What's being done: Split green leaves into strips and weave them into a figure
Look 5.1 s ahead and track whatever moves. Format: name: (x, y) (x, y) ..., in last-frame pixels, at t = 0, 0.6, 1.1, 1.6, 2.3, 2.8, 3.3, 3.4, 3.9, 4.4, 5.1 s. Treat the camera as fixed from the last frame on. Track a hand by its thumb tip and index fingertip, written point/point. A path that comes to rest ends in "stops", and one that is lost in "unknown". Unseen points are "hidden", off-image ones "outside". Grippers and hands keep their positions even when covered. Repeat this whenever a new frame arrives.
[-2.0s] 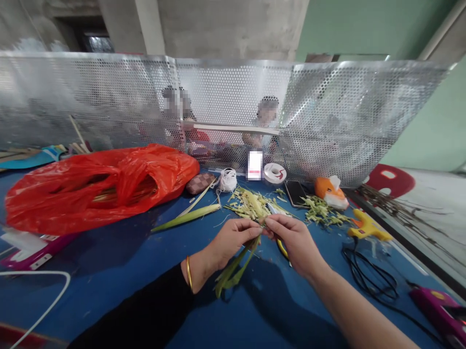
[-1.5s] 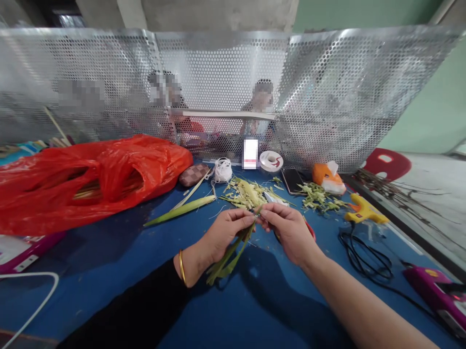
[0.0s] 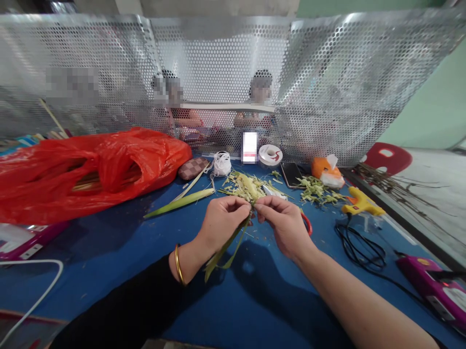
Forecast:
partly woven green leaf strips: (233, 239) (239, 244) (241, 242) (239, 243) (239, 246) (242, 242) (239, 241) (240, 241) (240, 237) (242, 239) (241, 205)
left hand: (251, 208)/(253, 213) (252, 206)/(251, 212) (253, 207)/(252, 213) (251, 203)/(249, 207) (256, 202)/(251, 209) (259, 208)/(256, 211) (256, 209)/(254, 212) (256, 209)/(254, 212) (255, 204)/(251, 208) (256, 207)/(251, 207) (249, 204)/(256, 203)
right hand: (255, 205)/(257, 209) (256, 203)/(256, 206) (256, 204)/(257, 207) (253, 208)/(253, 211) (251, 207)/(254, 213) (256, 203)/(258, 208) (260, 201)/(261, 210) (260, 201)/(260, 208) (259, 201)/(259, 205) (257, 203)/(259, 206) (264, 196)/(259, 206)

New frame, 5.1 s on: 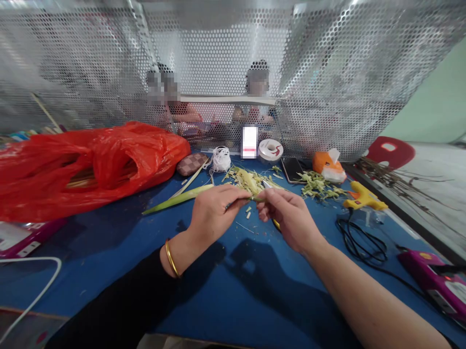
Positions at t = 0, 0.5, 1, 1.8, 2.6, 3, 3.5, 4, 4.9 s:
partly woven green leaf strips: (240, 201) (243, 206) (246, 206) (242, 201) (232, 189) (229, 190) stops
left hand: (248, 199)/(256, 198) (237, 206)/(239, 204) (244, 224)/(240, 214) (243, 212)/(235, 204) (245, 205)/(240, 210) (246, 205)/(242, 211) (249, 209)/(243, 218) stops
right hand: (264, 191)/(259, 201) (245, 218)/(249, 224) (248, 213)/(247, 209) (247, 205)/(249, 202) (241, 212)/(245, 221) (247, 212)/(249, 222) (246, 208)/(249, 218) (243, 214)/(248, 221) (244, 213)/(248, 218)

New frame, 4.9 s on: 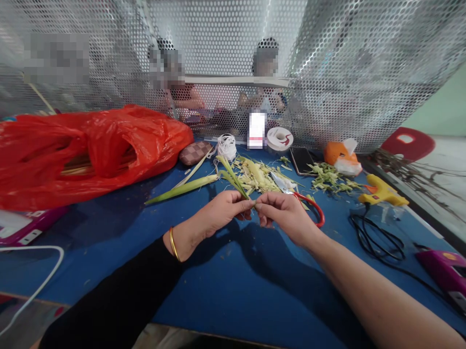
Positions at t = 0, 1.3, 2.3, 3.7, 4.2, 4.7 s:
partly woven green leaf strips: (238, 184) (231, 184) (227, 185) (226, 181) (229, 181) (231, 184)
left hand: (258, 204)/(254, 210) (256, 199)/(252, 203) (254, 201)/(252, 200) (254, 200)/(253, 204) (257, 201)/(253, 206) (258, 203)/(253, 209)

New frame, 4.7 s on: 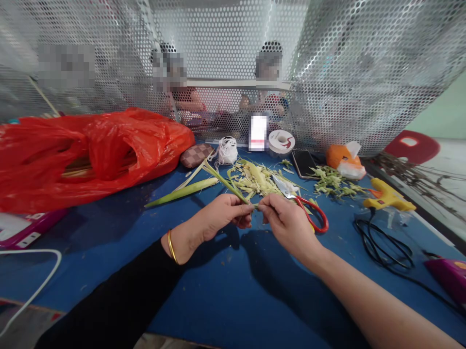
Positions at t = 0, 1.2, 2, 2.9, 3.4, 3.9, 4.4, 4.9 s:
partly woven green leaf strips: (232, 187) (236, 188) (238, 185) (240, 186) (240, 185) (238, 188) (240, 191) (243, 187)
right hand: (262, 205)/(262, 216) (258, 220)/(256, 226) (257, 213)/(251, 216) (262, 207)/(256, 210) (265, 207)/(259, 209) (263, 208)/(256, 211) (261, 209)/(254, 212) (258, 207)/(257, 210)

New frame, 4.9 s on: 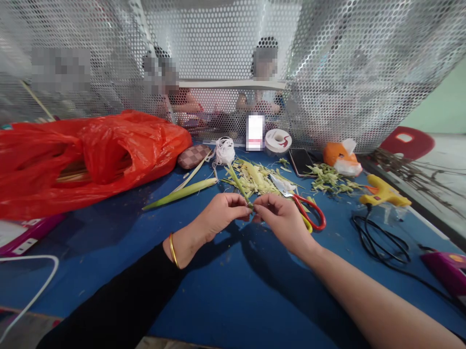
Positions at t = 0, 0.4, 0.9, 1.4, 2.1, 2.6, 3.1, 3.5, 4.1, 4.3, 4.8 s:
partly woven green leaf strips: (240, 187) (239, 188) (242, 189) (239, 186) (249, 185) (242, 204) (239, 207) (236, 202) (231, 203) (226, 221) (239, 215)
left hand: (255, 212)/(250, 212) (256, 211)/(250, 212) (256, 214)/(250, 215) (250, 216)/(248, 219) (249, 210)/(246, 214) (251, 204)/(256, 202) (248, 208)/(253, 208) (245, 201)/(250, 202) (246, 203)/(247, 201) (249, 201)/(247, 203) (255, 208)/(253, 211)
right hand: (256, 207)/(254, 210) (255, 203)/(255, 209) (254, 203)/(259, 213) (248, 210)/(255, 215) (263, 196)/(266, 202) (256, 205)/(261, 211) (254, 208)/(262, 215) (255, 205)/(252, 203) (271, 206)/(268, 208) (277, 187)/(276, 176) (255, 201)/(257, 206)

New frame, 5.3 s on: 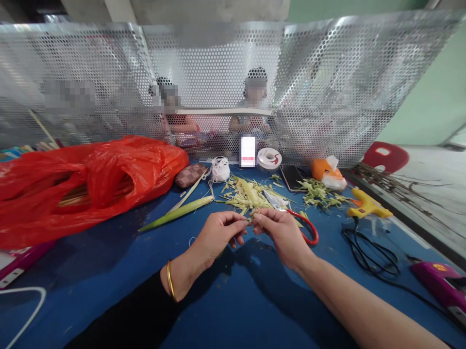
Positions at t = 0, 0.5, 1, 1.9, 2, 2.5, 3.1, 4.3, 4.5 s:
partly woven green leaf strips: (237, 232) (229, 246) (236, 235) (228, 251) (227, 251) (229, 254) (228, 256) stops

